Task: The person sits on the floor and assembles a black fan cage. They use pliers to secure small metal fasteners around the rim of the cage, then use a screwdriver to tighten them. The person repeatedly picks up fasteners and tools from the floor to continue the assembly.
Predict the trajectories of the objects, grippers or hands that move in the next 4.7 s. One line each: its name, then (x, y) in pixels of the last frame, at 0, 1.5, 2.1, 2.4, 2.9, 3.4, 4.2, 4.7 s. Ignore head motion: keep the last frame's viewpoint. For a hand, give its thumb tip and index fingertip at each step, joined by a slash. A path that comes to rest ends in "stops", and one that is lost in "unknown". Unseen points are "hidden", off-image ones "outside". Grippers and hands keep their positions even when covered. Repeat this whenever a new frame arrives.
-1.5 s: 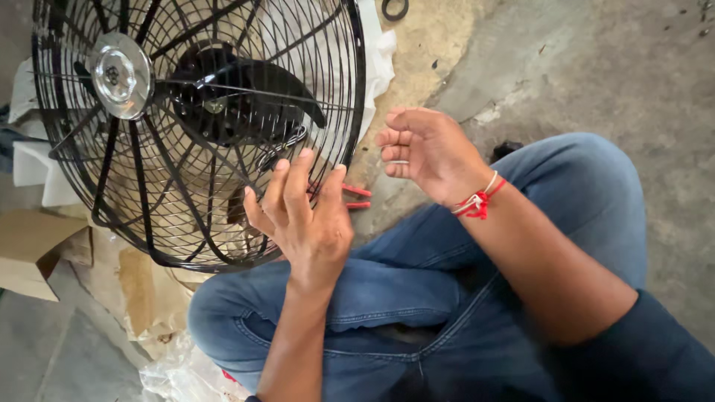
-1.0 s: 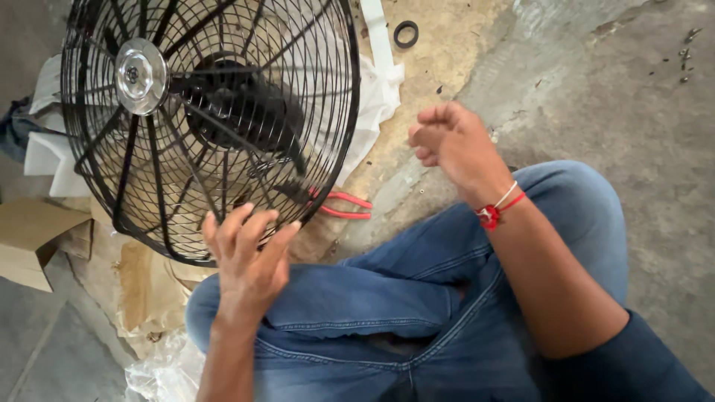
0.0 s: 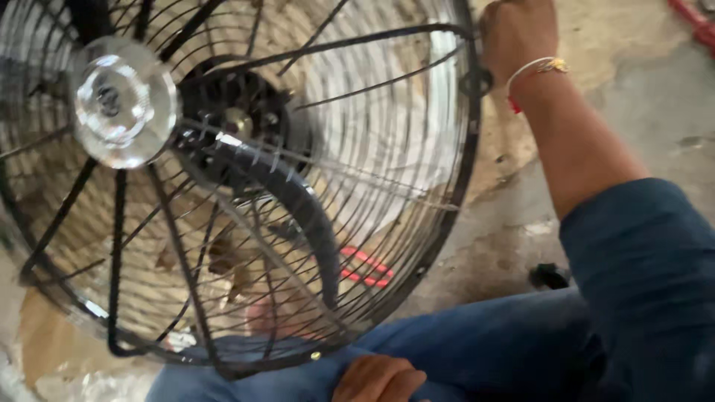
black wire fan cage: (229, 140) (136, 186) (129, 203) (117, 208) (112, 210) (100, 213) (294, 175) (294, 175)
left hand: (426, 397)/(412, 376) (412, 267)/(419, 260) (412, 271)/(410, 261) (408, 281)/(409, 264) (398, 272)/(409, 266) (411, 278)/(416, 259) (447, 265)/(448, 266) (464, 285)/(462, 287)
right hand: (491, 36)/(494, 37) (412, 246)/(401, 250) (412, 241)/(412, 252) (411, 249)/(411, 255) (403, 258)/(385, 261) (452, 266)/(446, 246) outside outside

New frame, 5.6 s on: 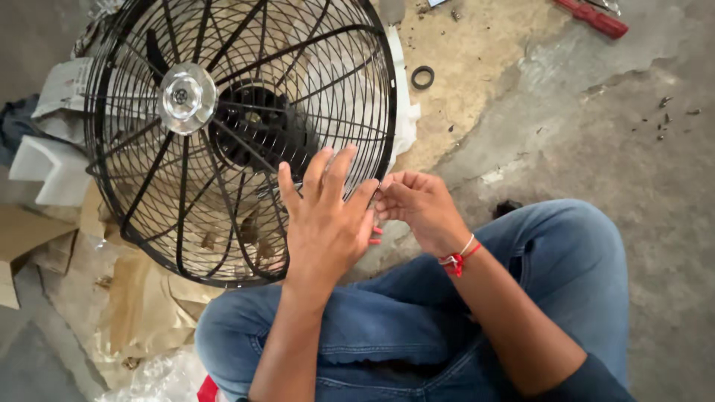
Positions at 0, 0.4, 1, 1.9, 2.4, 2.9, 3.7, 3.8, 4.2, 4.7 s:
black wire fan cage: (240, 128) (252, 124) (254, 124) (228, 123) (220, 123) (214, 124) (217, 127) (219, 127) (220, 132) (219, 135)
right hand: (387, 181)/(381, 186) (391, 183)/(383, 187) (387, 184)/(375, 193) (380, 177)/(372, 190) (374, 173)/(363, 184) (375, 176)/(362, 188) (412, 152)/(407, 158) (408, 157)/(405, 161) (369, 200)/(372, 199) (367, 171)/(362, 163)

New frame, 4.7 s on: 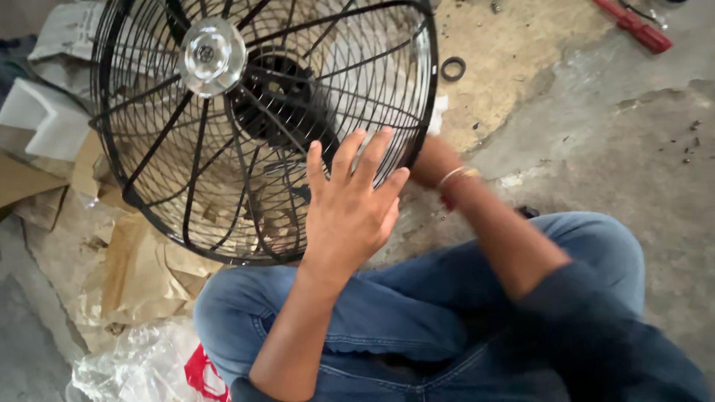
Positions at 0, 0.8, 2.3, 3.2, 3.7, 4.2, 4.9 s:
black wire fan cage: (264, 98) (302, 94) (303, 97) (307, 93) (307, 93) (306, 95) (298, 94)
right hand: (398, 158)/(394, 149) (418, 186)/(412, 187) (415, 176)/(411, 190) (414, 174)/(401, 185) (415, 174)/(402, 182) (415, 170)/(399, 177) (412, 176)/(402, 194)

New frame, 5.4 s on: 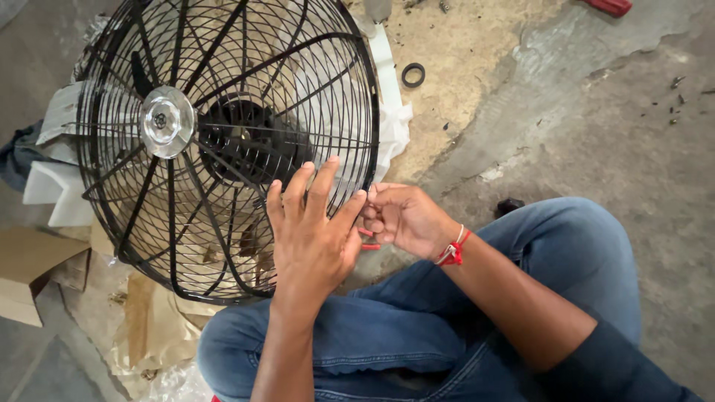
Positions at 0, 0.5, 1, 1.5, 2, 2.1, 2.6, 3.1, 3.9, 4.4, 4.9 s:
black wire fan cage: (228, 143) (223, 139) (209, 130) (213, 122) (214, 139) stops
red-handled pliers: (365, 241) (365, 241) (365, 241) (365, 241) (365, 241) (365, 241) (365, 241) (409, 208) (500, 139) (450, 104) (446, 96)
left hand: (356, 225)/(360, 194) (357, 228)/(360, 194) (283, 279)/(301, 253) (249, 304)/(258, 279) (344, 203)/(326, 183) (344, 206)/(324, 186) (343, 207)/(317, 191) (371, 233)/(360, 215) (487, 188)/(481, 154) (456, 127)/(450, 115) (453, 117)/(447, 102)
right hand: (373, 192)/(369, 199) (368, 182)/(369, 212) (422, 119)/(399, 166) (394, 147)/(391, 152) (355, 123)/(371, 139) (361, 123)/(376, 140) (355, 124)/(377, 137) (351, 242)/(330, 247) (503, 145)/(510, 157) (456, 124)/(472, 134) (440, 119)/(461, 124)

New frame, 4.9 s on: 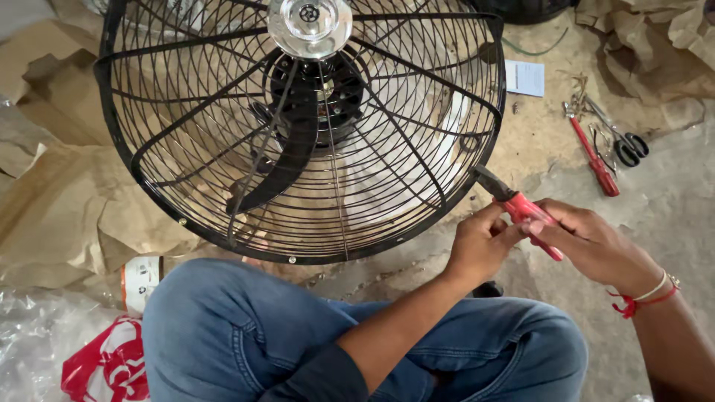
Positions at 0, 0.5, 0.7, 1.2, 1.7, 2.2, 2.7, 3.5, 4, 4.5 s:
black wire fan cage: (303, 87) (303, 87) (303, 87) (303, 87) (287, 87) (287, 86) (289, 91) (299, 101) (301, 93) (303, 82)
red-handled pliers: (521, 209) (521, 209) (521, 211) (521, 208) (520, 205) (522, 204) (521, 218) (541, 253) (549, 219) (544, 209)
left hand: (528, 228)/(521, 213) (529, 228)/(523, 218) (529, 227)/(523, 221) (526, 227)/(523, 219) (488, 213)/(483, 198) (469, 192)/(474, 208) (468, 195)/(478, 215) (439, 221)/(444, 241) (439, 216)/(443, 234) (433, 231)/(445, 251)
right hand: (531, 225)/(531, 237) (535, 228)/(549, 244) (536, 228)/(549, 242) (528, 226)/(539, 231) (506, 249)/(538, 234) (507, 238)/(544, 234) (507, 252)/(540, 251) (535, 269)/(538, 260) (533, 223)/(554, 214) (526, 109)/(529, 111)

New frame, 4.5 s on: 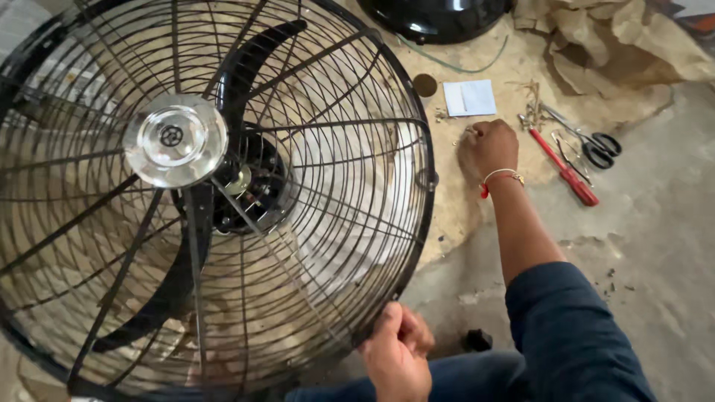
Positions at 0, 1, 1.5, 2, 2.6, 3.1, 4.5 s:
black wire fan cage: (207, 179) (193, 191) (175, 191) (179, 188) (207, 187) (226, 176) (204, 180)
red-handled pliers: (505, 256) (472, 265) stops
small silver screw: (469, 132) (399, 293) (392, 289) (389, 293) (396, 292) (393, 300) (387, 311)
left hand: (390, 308)/(406, 330) (399, 297)/(406, 322) (393, 292)/(403, 311) (389, 297)/(398, 318) (394, 299)/(410, 310) (387, 309)/(395, 323) (371, 314)/(374, 337)
right hand: (470, 134)/(474, 135) (409, 296)/(402, 291) (398, 287)/(405, 281) (396, 286)/(391, 282) (404, 287)/(405, 287) (405, 290)/(408, 295) (394, 302)/(399, 310)

